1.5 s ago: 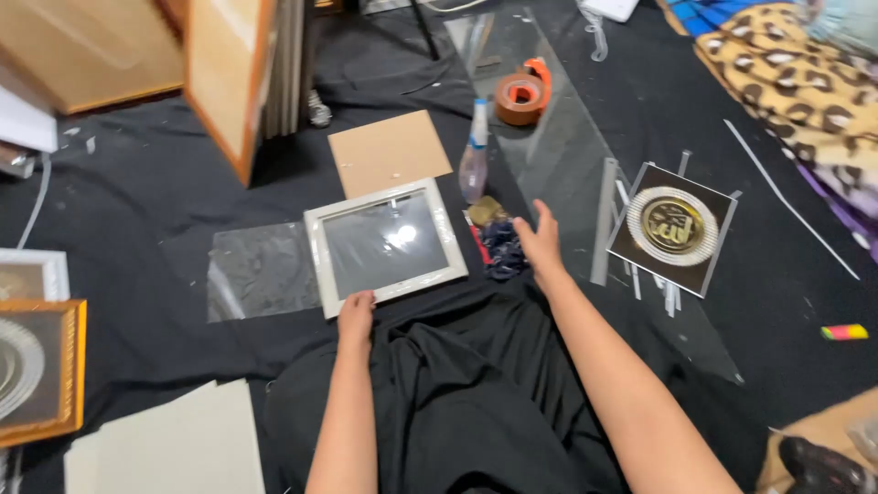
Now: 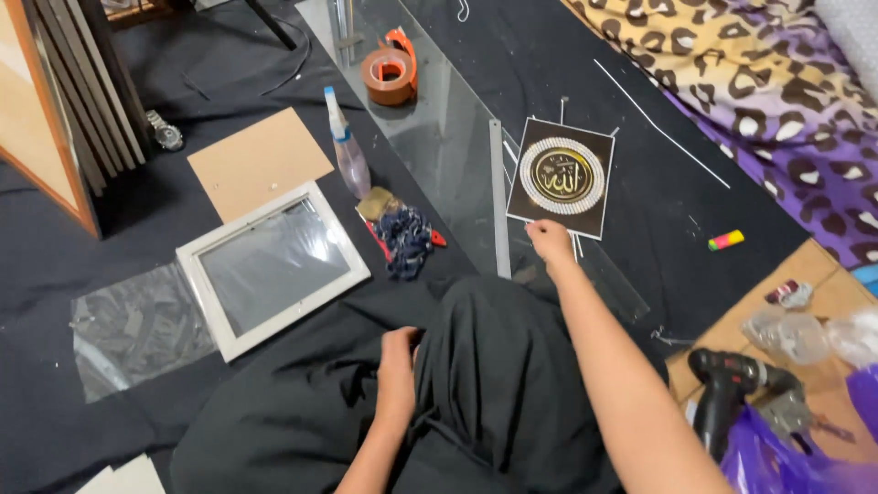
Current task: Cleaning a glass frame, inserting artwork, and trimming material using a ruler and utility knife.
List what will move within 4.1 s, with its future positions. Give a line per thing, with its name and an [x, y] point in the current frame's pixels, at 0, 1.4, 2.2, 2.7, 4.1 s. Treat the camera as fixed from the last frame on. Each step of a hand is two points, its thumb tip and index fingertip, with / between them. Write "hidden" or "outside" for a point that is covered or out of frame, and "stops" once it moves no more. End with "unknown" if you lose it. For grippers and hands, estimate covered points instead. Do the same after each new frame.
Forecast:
black and gold calligraphy print: [561, 177] [326, 226] [268, 234] [271, 238] [259, 243]
left hand: [422, 349]/[416, 331] [274, 285]/[225, 269] [238, 297]/[232, 295] [230, 310]/[212, 316] [260, 329]/[242, 317]
right hand: [530, 229]/[528, 229] [432, 185]/[419, 169] [357, 212]/[346, 219] [346, 241]/[346, 223] [349, 250]/[352, 231]

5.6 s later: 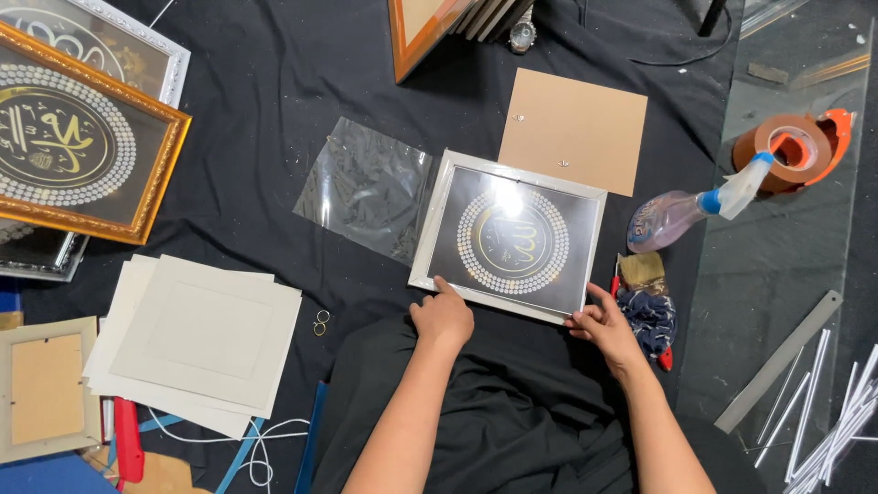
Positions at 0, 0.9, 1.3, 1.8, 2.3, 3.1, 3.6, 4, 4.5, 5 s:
black and gold calligraphy print: [512, 240] [512, 242] [516, 243] [514, 245] [516, 246] [517, 241] [507, 256] [520, 242] [616, 373] [782, 487]
steel ruler: [779, 361] [779, 361] [779, 361] [779, 361] [779, 361] [779, 361] [779, 361] [779, 361] [776, 371] [755, 364]
left hand: [456, 306]/[436, 280] [455, 306]/[434, 280] [439, 264]/[419, 256] [433, 270]/[429, 255] [432, 273]/[428, 258] [429, 275]/[430, 267] [426, 279]/[418, 269] [429, 281]/[427, 264] [508, 410]/[530, 405] [618, 458]/[648, 455]
right hand: [576, 314]/[589, 285] [577, 313]/[589, 285] [583, 310]/[591, 282] [580, 315]/[591, 287] [582, 315]/[592, 286] [577, 323]/[588, 292] [573, 326]/[578, 298] [586, 338]/[583, 319] [711, 408]/[736, 418] [694, 428]/[742, 435]

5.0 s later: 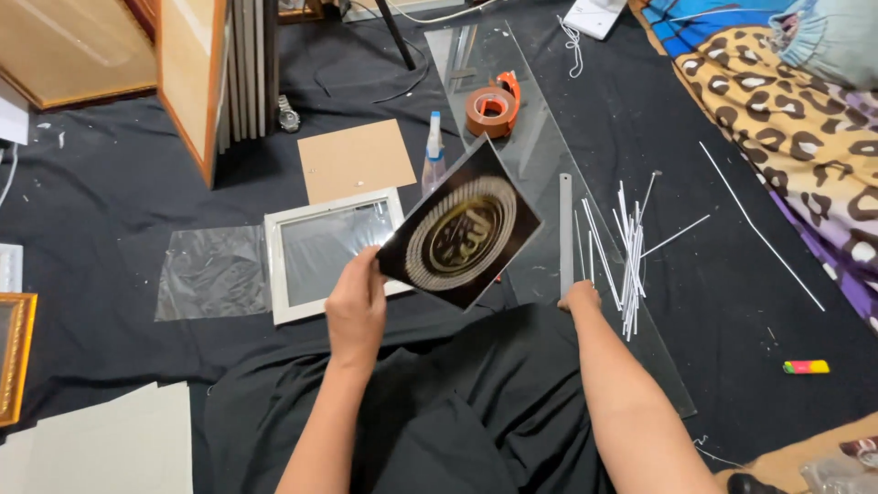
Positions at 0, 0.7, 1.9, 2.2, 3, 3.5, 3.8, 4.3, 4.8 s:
black and gold calligraphy print: [462, 231] [500, 207] [496, 210] [499, 211] [502, 208] [502, 208] [502, 208] [490, 217] [490, 220]
steel ruler: [567, 240] [594, 218] [547, 229] [547, 229] [547, 229] [547, 229] [545, 238] [544, 229] [542, 227]
red utility knife: hidden hidden [438, 250] [421, 262] [560, 264] [561, 270] [573, 265] [554, 274] [551, 279]
clear spray bottle with blue and white nozzle: [434, 165] [434, 165] [434, 165] [434, 165] [434, 165] [431, 153] [423, 150] stops
left hand: [374, 267]/[378, 249] [445, 244]/[443, 233] [450, 265]/[432, 254] [425, 260]/[416, 258] [501, 211]/[489, 190] [445, 137]/[431, 126] [439, 135]/[402, 113] [533, 246]/[537, 205] [512, 246]/[528, 205]
right hand: [557, 304]/[588, 291] [594, 280]/[598, 277] [477, 258]/[477, 231] [489, 248]/[493, 230] [550, 236]/[555, 238] [556, 243]/[560, 248] [551, 261]/[562, 260] [530, 274]/[555, 270] [543, 283]/[557, 273]

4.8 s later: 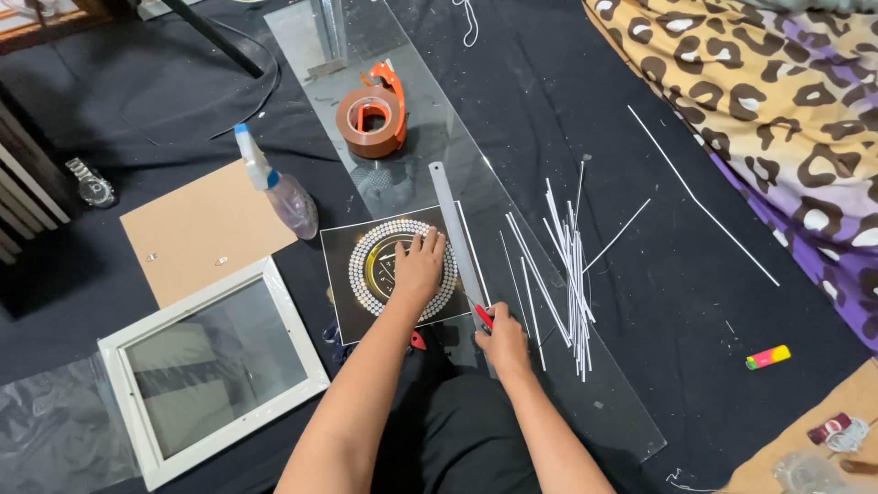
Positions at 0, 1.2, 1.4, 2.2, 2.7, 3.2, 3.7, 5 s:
red utility knife: [486, 318] [493, 315] [493, 315] [493, 316] [493, 315] [494, 317] [494, 316] [509, 296]
left hand: [432, 294]/[440, 237] [456, 285]/[457, 229] [456, 286]/[457, 229] [458, 286]/[460, 229] [459, 286]/[459, 229] [460, 287]/[460, 230] [475, 288]/[461, 230] [470, 301]/[452, 234]
right hand: [477, 335]/[491, 316] [483, 332]/[501, 322] [482, 333]/[500, 322] [490, 338]/[503, 325] [489, 338]/[503, 326] [489, 338]/[503, 326] [488, 338]/[503, 324] [494, 295]/[500, 305]

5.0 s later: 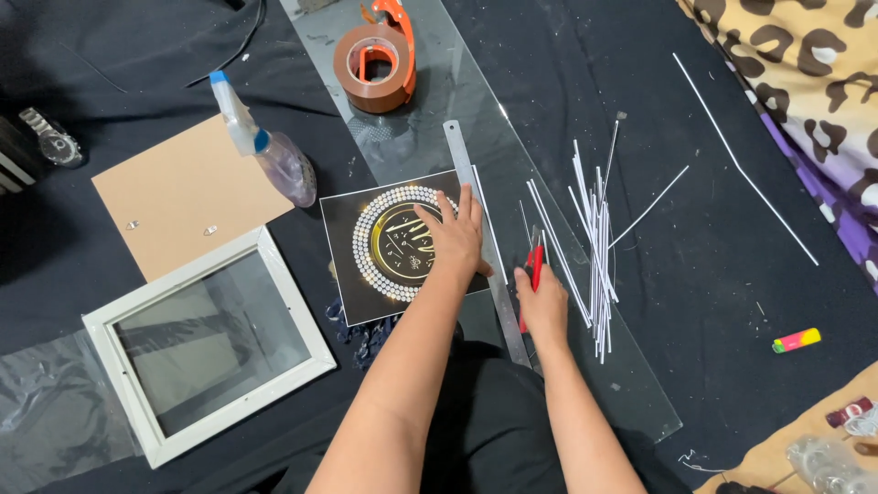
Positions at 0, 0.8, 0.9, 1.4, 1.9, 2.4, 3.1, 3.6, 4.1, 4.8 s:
red utility knife: [534, 272] [525, 289] stops
right hand: [518, 272]/[523, 281] [501, 310]/[522, 305] [499, 311]/[520, 302] [499, 314]/[516, 305] stops

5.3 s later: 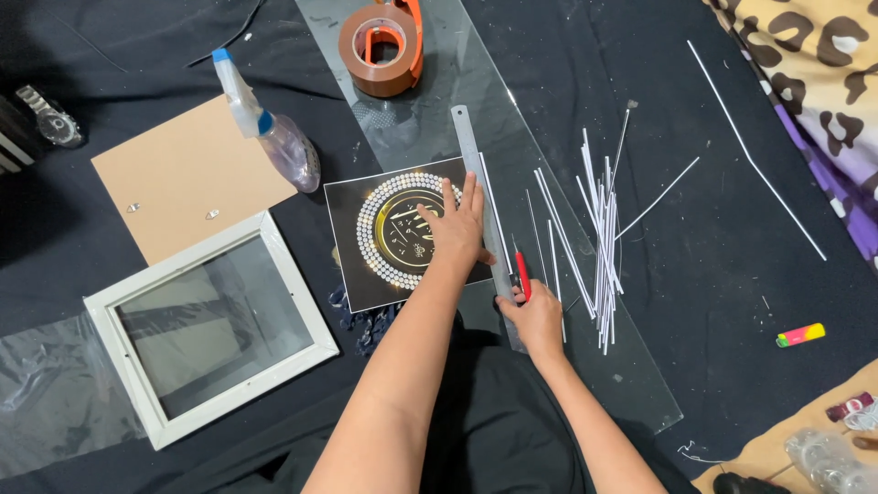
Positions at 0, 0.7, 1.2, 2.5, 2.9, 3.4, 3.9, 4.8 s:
red utility knife: [523, 277] [525, 215] [495, 175] [494, 200] [504, 226] [513, 260] [519, 284] [527, 217]
left hand: [492, 265]/[478, 187] [486, 262]/[480, 188] [473, 222]/[483, 185] [469, 214]/[479, 186] [466, 221]/[481, 185] [491, 261]/[480, 186] [493, 264]/[480, 187] [487, 247]/[485, 185]
right hand: [500, 303]/[516, 296] [517, 231]/[525, 222] [495, 194]/[503, 188] [498, 222]/[503, 218] [506, 247]/[510, 245] [516, 281]/[520, 280] [523, 305]/[529, 305] [524, 238]/[526, 246]

